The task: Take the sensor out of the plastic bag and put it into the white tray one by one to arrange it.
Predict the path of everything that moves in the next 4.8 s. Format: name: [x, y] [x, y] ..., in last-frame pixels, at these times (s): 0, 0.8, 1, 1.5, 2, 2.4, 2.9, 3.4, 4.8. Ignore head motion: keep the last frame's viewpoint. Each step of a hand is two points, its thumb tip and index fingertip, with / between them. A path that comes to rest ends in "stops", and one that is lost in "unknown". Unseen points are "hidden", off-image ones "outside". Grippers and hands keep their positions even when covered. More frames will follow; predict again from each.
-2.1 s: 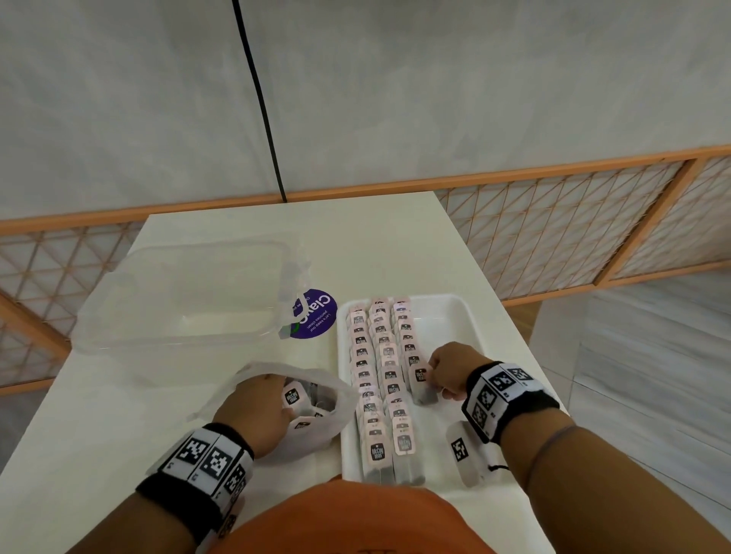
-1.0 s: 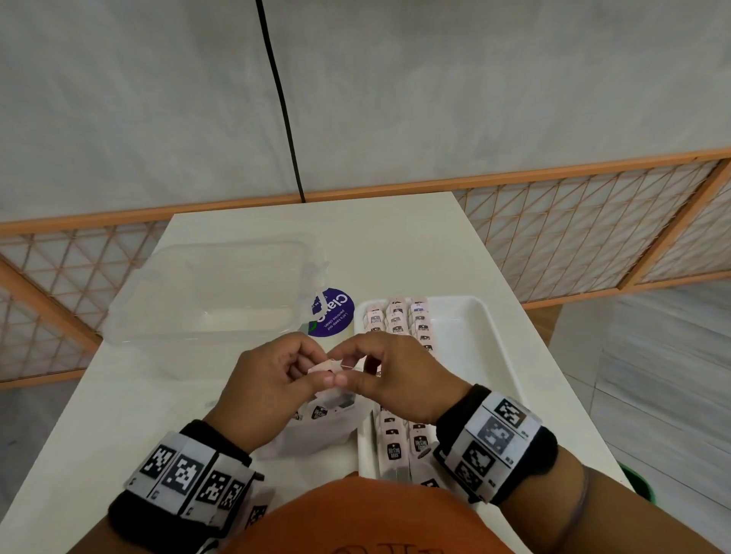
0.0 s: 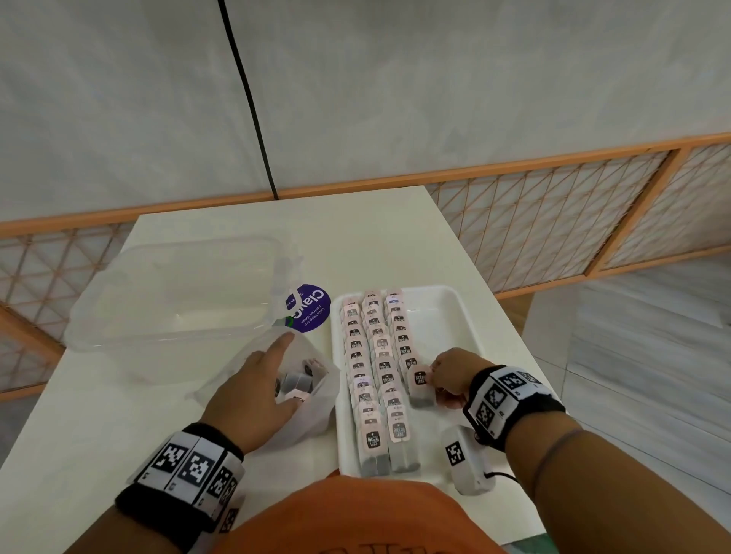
translucent plastic bag: [295, 391] [294, 403] [297, 404] [297, 403] [303, 419] stops
pink-labelled sensor packet: hidden hidden hidden hidden [314, 379] [342, 353] [344, 355] [363, 371] [420, 394]
pink-labelled sensor packet: hidden [303, 408] [303, 408] [305, 415] [290, 383] [302, 356] [322, 348] [341, 367] [329, 370]
left hand: [305, 393]/[291, 326] [296, 405]/[289, 397] [287, 404]/[284, 415] [307, 419]/[295, 418] [299, 392]/[285, 385] [303, 362]/[311, 354] [327, 351]/[326, 348] [347, 374]/[337, 374] [331, 375]/[330, 378]
right hand: [430, 379]/[431, 391] [432, 389]/[430, 390] [418, 372]/[427, 360] [363, 368]/[365, 362] [321, 380]/[312, 340] [341, 353]/[338, 357] [335, 361]/[356, 362] [343, 392]/[350, 366] [424, 393]/[431, 376]

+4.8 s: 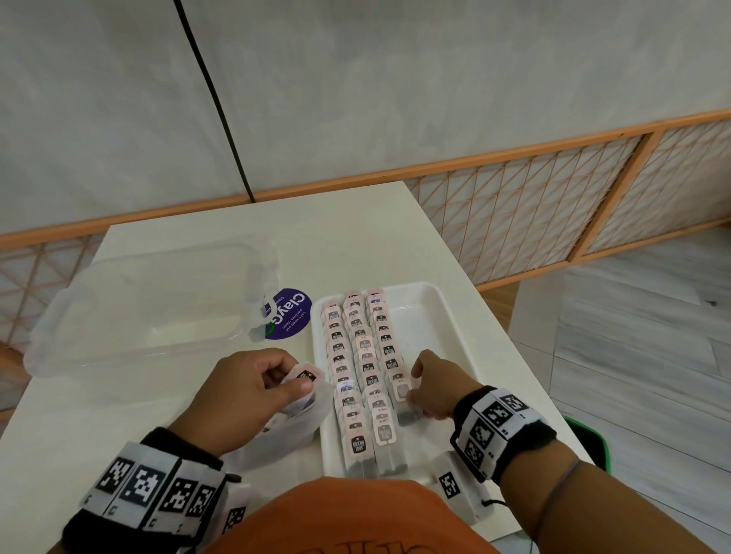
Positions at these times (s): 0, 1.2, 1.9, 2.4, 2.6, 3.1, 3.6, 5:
translucent plastic bag: [291, 425] [291, 425] [272, 419] [266, 411] [268, 412] [273, 410] [272, 414] [275, 425]
pink-labelled sensor packet: [305, 379] [408, 407] hidden hidden hidden hidden hidden hidden
left hand: [309, 384]/[307, 387] [309, 371]/[313, 371] [238, 397]/[254, 397] [227, 405]/[228, 367] [235, 419]/[240, 372] [247, 393]/[254, 384] [225, 397]/[236, 398] [241, 385]/[236, 389]
right hand: [408, 393]/[414, 375] [424, 403]/[423, 400] [361, 388]/[351, 369] [303, 399]/[327, 399] [302, 402]/[324, 404] [309, 406]/[330, 406] [310, 397]/[333, 400] [280, 390]/[274, 334]

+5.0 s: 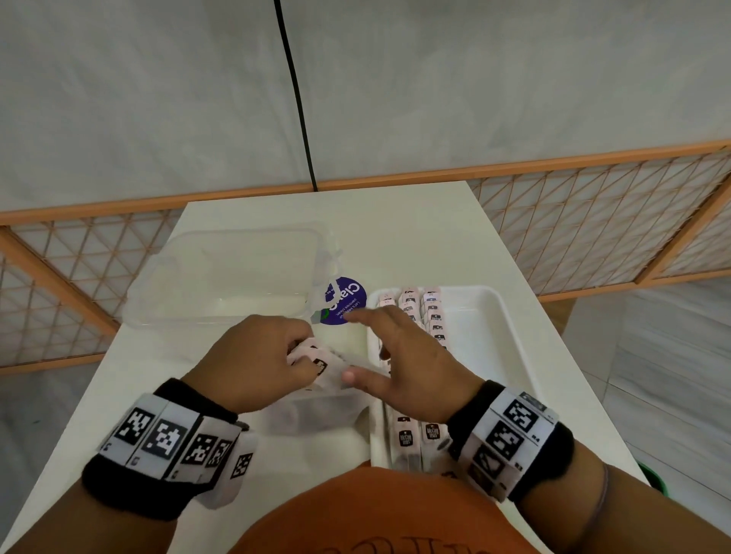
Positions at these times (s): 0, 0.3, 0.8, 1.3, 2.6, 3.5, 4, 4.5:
pink-labelled sensor packet: [319, 366] [371, 337] [408, 343] [475, 411] [473, 433] hidden hidden hidden
pink-labelled sensor packet: hidden hidden [385, 339] [379, 351] [425, 365] [469, 440] stops
pink-labelled sensor packet: hidden hidden hidden hidden [395, 353] [352, 345] stops
pink-labelled sensor packet: hidden hidden hidden hidden [361, 350] [319, 345] stops
left hand: [310, 362]/[303, 365] [363, 329]/[364, 320] [389, 344]/[401, 334] [382, 351]/[393, 345] [393, 353]/[390, 349] [350, 340]/[349, 344] [349, 342]/[347, 344] [344, 343]/[343, 346]
right hand: [345, 372]/[342, 317] [358, 336]/[364, 346] [403, 334]/[416, 335] [485, 399]/[490, 412] [422, 369]/[442, 384] [467, 437]/[486, 429] [464, 434]/[477, 434] [462, 420]/[480, 421]

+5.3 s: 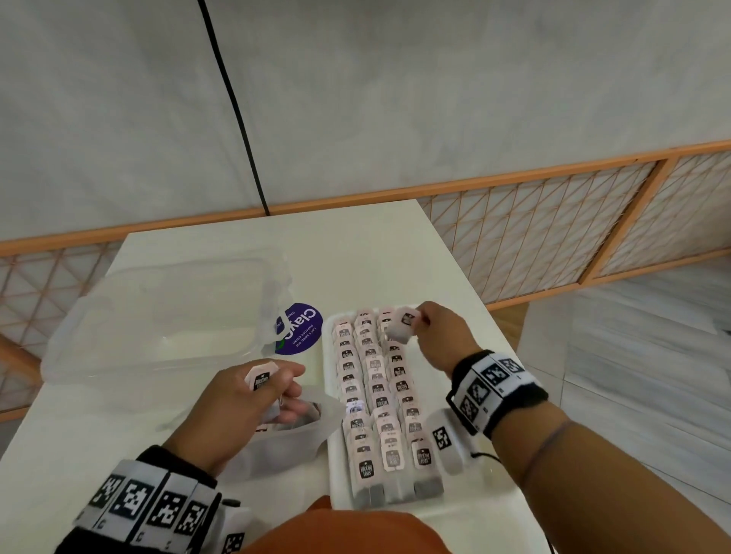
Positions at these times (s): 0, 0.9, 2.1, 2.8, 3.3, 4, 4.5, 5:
pink-labelled sensor packet: [263, 383] [234, 417] [412, 326] [409, 327] stops
left hand: [288, 370]/[304, 372] [258, 406]/[275, 411] [287, 380]/[283, 349] [269, 389]/[277, 366] [244, 406]/[263, 387] [284, 427]/[283, 403] [291, 451]/[315, 411] [295, 414]/[303, 406]
right hand: [418, 315]/[412, 324] [415, 313]/[423, 316] [422, 317]/[420, 323] [418, 320]/[424, 328] [332, 358]/[320, 355] [313, 414]/[344, 417] stops

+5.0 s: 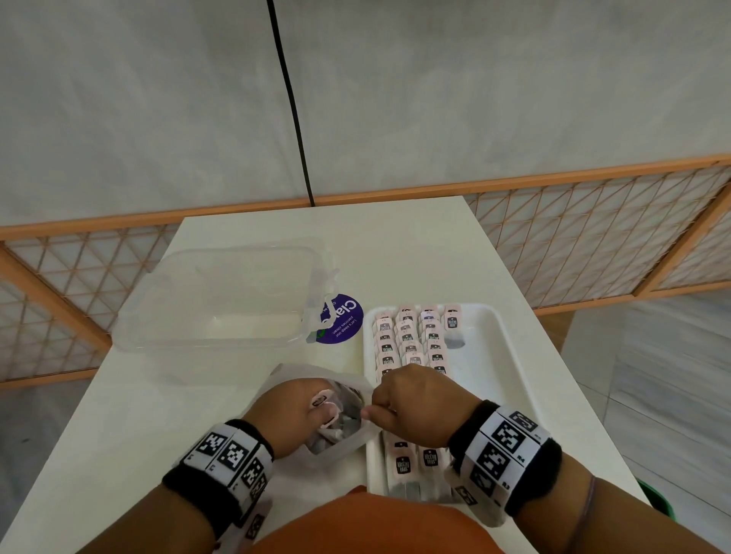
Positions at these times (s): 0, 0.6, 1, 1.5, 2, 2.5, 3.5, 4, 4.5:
pink-labelled sensor packet: hidden [347, 374] [431, 329] [454, 335] [452, 337] [460, 335] hidden hidden hidden
pink-labelled sensor packet: [326, 403] [332, 336] [327, 347] [332, 363] [335, 366] [360, 367] [457, 345] stops
left hand: [336, 402]/[343, 395] [338, 344]/[347, 346] [317, 342]/[333, 354] [323, 356]/[336, 372] [333, 355]/[337, 381] [350, 366]/[340, 372] [324, 371]/[328, 378] [322, 417]/[332, 372] [342, 394]/[354, 372]
right hand: [359, 403]/[384, 409] [340, 377]/[360, 358] [436, 323]/[436, 336] [466, 328]/[469, 331] [464, 333]/[467, 336] [362, 371]/[370, 379] [462, 344]/[470, 345] [387, 366]/[376, 358] [379, 398]/[374, 397]

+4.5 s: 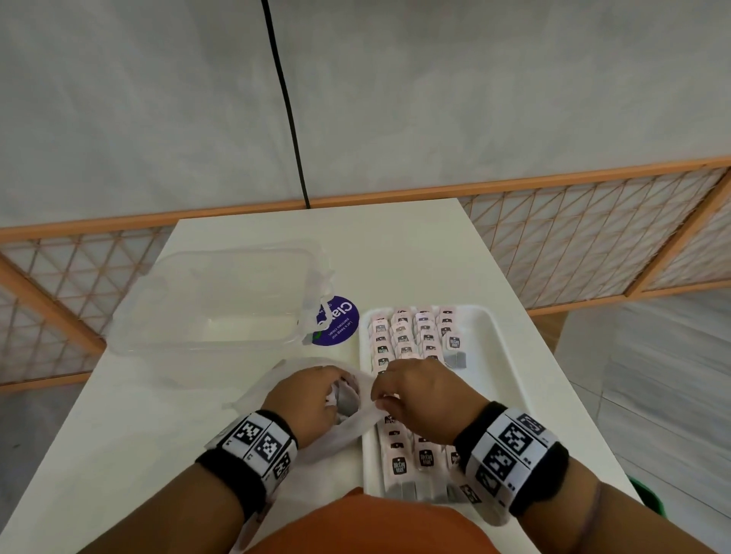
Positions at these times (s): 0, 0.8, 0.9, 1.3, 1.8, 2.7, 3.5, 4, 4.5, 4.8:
pink-labelled sensor packet: hidden [338, 408] [337, 406] [337, 359] [372, 338] [384, 333] [464, 354] [461, 355] stops
pink-labelled sensor packet: hidden hidden hidden hidden [351, 335] [338, 325] [350, 337] [346, 341] [348, 346] [352, 346]
pink-labelled sensor packet: hidden hidden hidden hidden [323, 344] [307, 333] [317, 343] [314, 347] [315, 351] [315, 355]
left hand: [338, 396]/[350, 373] [341, 396]/[334, 403] [339, 397]/[331, 397] [351, 364]/[354, 349] [337, 348]/[348, 335] [328, 327]/[330, 326] [338, 339]/[339, 337] [335, 343]/[335, 339] [336, 348]/[335, 341] [337, 351]/[341, 344]
right hand: [375, 399]/[370, 398] [375, 399]/[374, 402] [374, 400]/[373, 401] [350, 366]/[360, 356] [377, 339]/[394, 348] [389, 334]/[404, 335] [474, 349]/[475, 338] [469, 349]/[474, 336] [457, 367]/[469, 364] [456, 366]/[472, 352]

